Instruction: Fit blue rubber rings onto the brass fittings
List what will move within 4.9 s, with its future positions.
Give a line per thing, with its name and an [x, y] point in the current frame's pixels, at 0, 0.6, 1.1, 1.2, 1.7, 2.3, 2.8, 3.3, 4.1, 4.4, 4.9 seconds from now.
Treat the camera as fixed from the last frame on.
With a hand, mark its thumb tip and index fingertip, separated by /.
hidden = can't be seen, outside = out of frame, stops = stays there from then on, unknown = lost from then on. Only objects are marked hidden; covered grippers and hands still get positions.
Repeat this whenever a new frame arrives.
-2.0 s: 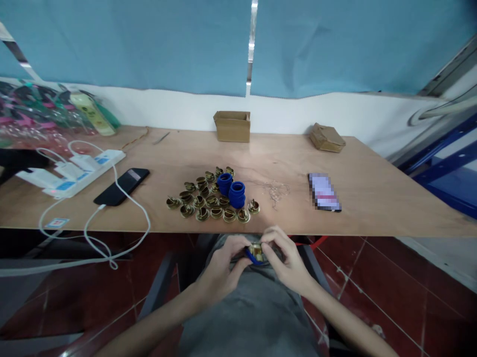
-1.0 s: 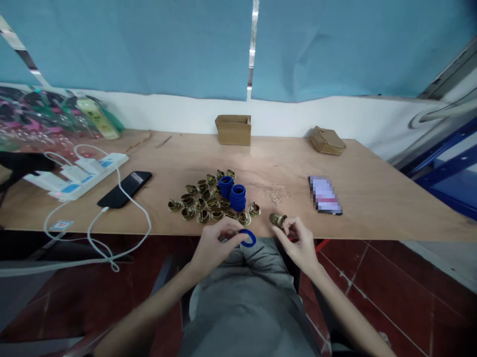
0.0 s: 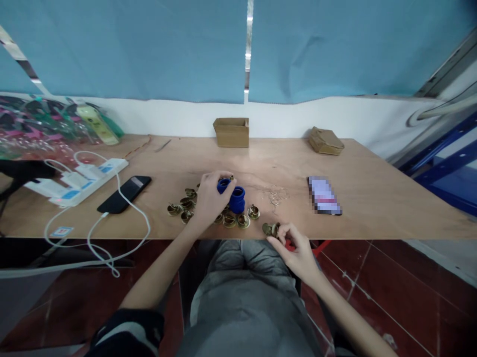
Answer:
brass fitting: [271, 230] [258, 260] [254, 256] [254, 257] [255, 253] [251, 250] [231, 162] [244, 179] [241, 176] stops
left hand: [234, 182]/[234, 180] [255, 252]/[265, 248] [258, 271]/[260, 254] [258, 269]/[263, 254] [253, 262]/[260, 246] [249, 257]/[259, 244] [239, 165]/[234, 165] [242, 186]/[245, 182] [190, 210]/[178, 193] [193, 226]/[176, 195] [206, 218]/[197, 182]
right hand: [270, 236]/[281, 243] [254, 269]/[264, 274] [260, 263]/[265, 272] [262, 264]/[268, 271] [267, 252]/[275, 263] [281, 201]/[278, 196] [279, 201]/[278, 200] [279, 203]/[277, 204] [269, 212]/[265, 199] [245, 235]/[247, 199] [246, 226]/[245, 188]

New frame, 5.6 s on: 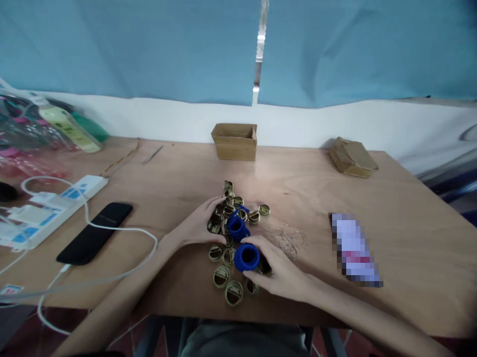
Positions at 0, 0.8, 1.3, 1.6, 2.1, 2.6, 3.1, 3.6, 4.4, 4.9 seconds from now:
short stack of blue rubber rings: [237, 228] [245, 257] stops
tall stack of blue rubber rings: [247, 258] [261, 236] [256, 237] [254, 232] [253, 233] [252, 231] [248, 231] [250, 231] hidden hidden
pile of brass fittings: [225, 234] [230, 216] [226, 214] stops
brass fitting: hidden hidden hidden hidden hidden [261, 261] [261, 261] [258, 254] [253, 242] [254, 241]
blue rubber ring: hidden hidden hidden hidden hidden hidden [261, 230] [270, 227] [276, 234] [265, 241]
left hand: [227, 242]/[227, 197] [242, 263]/[252, 230] [247, 260]/[250, 237] [244, 250]/[247, 223] [244, 254]/[251, 228] [238, 271]/[247, 241] [249, 264]/[262, 266] [271, 280]/[266, 264] [257, 252]/[260, 234] [255, 246]/[261, 230]
right hand: [248, 273]/[241, 243] [258, 248]/[257, 227] [261, 247]/[254, 226] [264, 242]/[257, 221] [260, 244]/[258, 226] [262, 237]/[265, 236] [261, 235]/[263, 230] [266, 233]/[267, 221] [271, 243]/[277, 221] [265, 260]/[264, 230]

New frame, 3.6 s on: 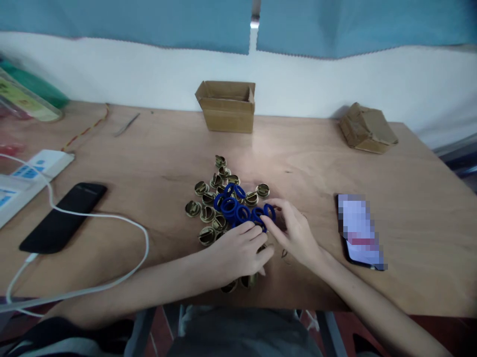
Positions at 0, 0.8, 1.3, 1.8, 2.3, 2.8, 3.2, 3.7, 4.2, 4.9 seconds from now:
brass fitting: [254, 243] [248, 231] [250, 228] [250, 227] [258, 227] [256, 222] [256, 222] [258, 230] [253, 228] [256, 221]
blue rubber ring: [269, 211] [277, 222] [263, 231] [253, 230] [253, 224] [255, 220] [256, 220] [257, 226] [253, 225] [255, 220]
left hand: [268, 265]/[263, 249] [254, 242]/[257, 224] [251, 233]/[259, 217] [249, 232]/[258, 210] [253, 228]/[257, 196] [250, 219]/[244, 212] [249, 220]/[248, 213] [248, 220]/[256, 212] [247, 217]/[254, 215] [254, 232]/[255, 212]
right hand: [264, 218]/[265, 205] [269, 231]/[280, 207] [262, 253]/[262, 220] [257, 240]/[253, 219] [259, 236]/[256, 211] [268, 223]/[263, 214] [268, 225]/[261, 213] [269, 228]/[263, 221] [264, 231]/[257, 218] [265, 222]/[262, 214]

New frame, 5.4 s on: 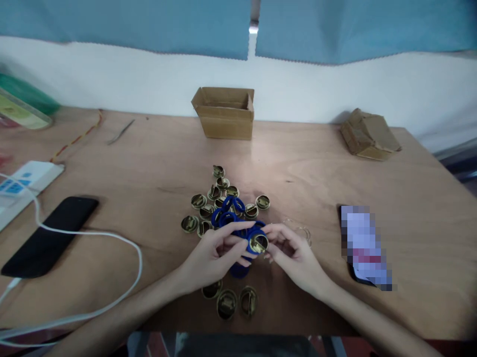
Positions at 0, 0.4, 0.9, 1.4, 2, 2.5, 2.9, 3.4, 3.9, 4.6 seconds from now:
brass fitting: [259, 243] [258, 252] [260, 254] [297, 208] [292, 203] [260, 257] [259, 251] [250, 239] [248, 233] [250, 238]
blue rubber ring: [257, 242] [256, 249] [257, 251] [295, 207] [291, 205] [260, 255] [258, 251] [250, 240] [248, 235] [250, 240]
left hand: [251, 245]/[256, 226] [249, 246]/[259, 237] [249, 249]/[259, 235] [247, 251]/[255, 246] [249, 251]/[258, 244] [255, 262]/[261, 240] [251, 261]/[259, 236] [244, 251]/[249, 229] [242, 242]/[250, 224] [246, 251]/[251, 229]
right hand: [265, 245]/[260, 236] [266, 245]/[259, 243] [265, 265]/[262, 260] [300, 211]/[297, 215] [298, 198]/[297, 207] [265, 240]/[265, 246] [258, 245]/[251, 255] [289, 220]/[290, 218] [270, 231]/[281, 232] [274, 230]/[282, 235]

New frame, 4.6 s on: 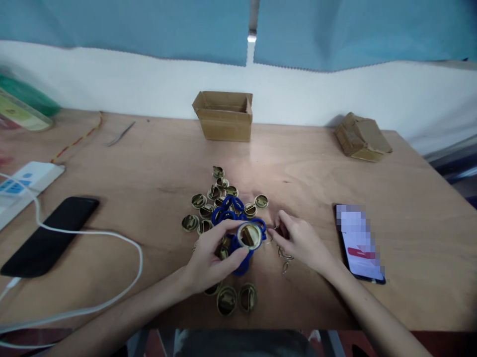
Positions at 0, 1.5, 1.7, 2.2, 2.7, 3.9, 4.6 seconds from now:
brass fitting: [249, 235] [253, 253] stops
blue rubber ring: [249, 237] [252, 253] [253, 255] [252, 251] [254, 250] stops
thin wire ring clip: [273, 232] [265, 255] [264, 257] [261, 253] hidden hidden [262, 255]
left hand: [245, 248]/[250, 226] [254, 260]/[258, 248] [255, 260]/[259, 250] [253, 258]/[260, 242] [251, 259]/[266, 242] stops
right hand: [272, 229]/[280, 233] [267, 260]/[272, 274] [265, 260]/[268, 271] [261, 262]/[263, 263] [265, 256]/[258, 262] [267, 259]/[257, 261] [264, 251]/[267, 249]

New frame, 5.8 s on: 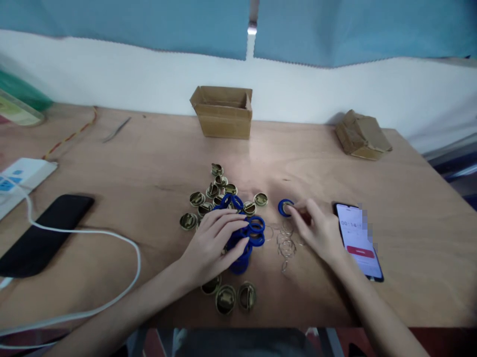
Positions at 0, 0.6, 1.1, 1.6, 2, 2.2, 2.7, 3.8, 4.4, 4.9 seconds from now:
brass fitting: [261, 199] [261, 199] [262, 202] [246, 240] [240, 235] [242, 236] [244, 234] [249, 235] stops
brass fitting: [288, 207] [301, 196] stops
blue rubber ring: [285, 208] [298, 198] stops
blue rubber ring: [256, 224] [256, 224] [256, 224] [256, 226] [256, 228] [257, 225] [265, 215] [254, 232] stops
left hand: [243, 237]/[250, 226] [251, 245]/[250, 238] [251, 244]/[251, 239] [249, 243]/[249, 217] [244, 241]/[246, 221] [244, 241]/[249, 221] [243, 239]/[251, 215] [245, 242]/[251, 218] [245, 238]/[248, 219] [242, 233]/[243, 228]
right hand: [290, 209]/[294, 215] [299, 197]/[301, 193] [265, 213]/[257, 201] [270, 253]/[255, 232] [264, 228]/[256, 219] [260, 228]/[254, 215] [265, 221]/[269, 209] [256, 244]/[255, 224] [263, 232]/[267, 218] [260, 239]/[261, 229]

